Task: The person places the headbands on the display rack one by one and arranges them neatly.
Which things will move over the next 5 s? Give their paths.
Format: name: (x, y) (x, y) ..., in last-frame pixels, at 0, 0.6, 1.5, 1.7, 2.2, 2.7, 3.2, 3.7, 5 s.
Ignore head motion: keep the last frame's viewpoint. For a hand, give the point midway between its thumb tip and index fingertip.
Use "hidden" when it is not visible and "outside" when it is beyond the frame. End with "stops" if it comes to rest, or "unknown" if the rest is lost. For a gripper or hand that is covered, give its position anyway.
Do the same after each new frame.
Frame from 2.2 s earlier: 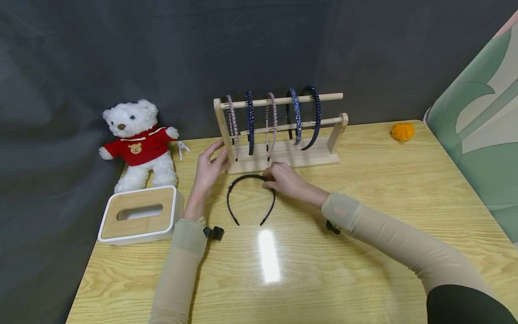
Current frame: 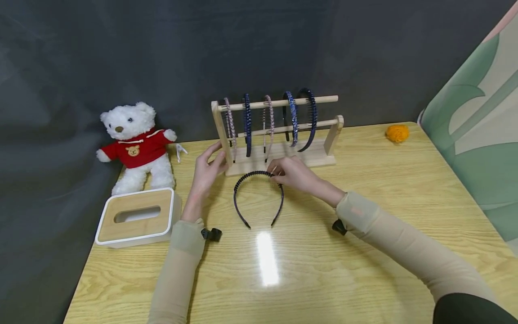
dark beaded toothed headband: (257, 173) (260, 173) (261, 173) (261, 174) (263, 174) (270, 171) (277, 168) (285, 166) (308, 161)
right hand: (276, 176) (278, 178) (278, 179) (278, 180) (281, 180) (291, 177) (297, 174) (307, 172) (336, 171)

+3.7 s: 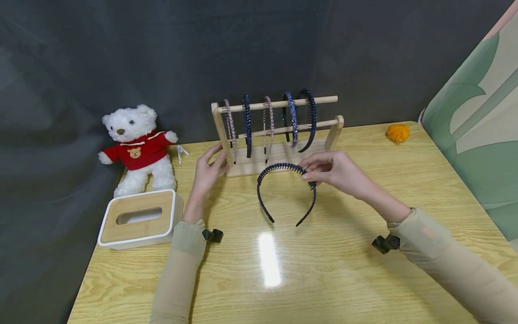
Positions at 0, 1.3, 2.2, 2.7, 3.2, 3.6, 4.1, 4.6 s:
dark beaded toothed headband: (286, 167) (308, 161) (328, 157) (340, 153) (353, 147) (362, 136) (371, 122) (376, 111)
right hand: (307, 173) (336, 171) (357, 171) (369, 169) (380, 166) (390, 159) (399, 146) (404, 136)

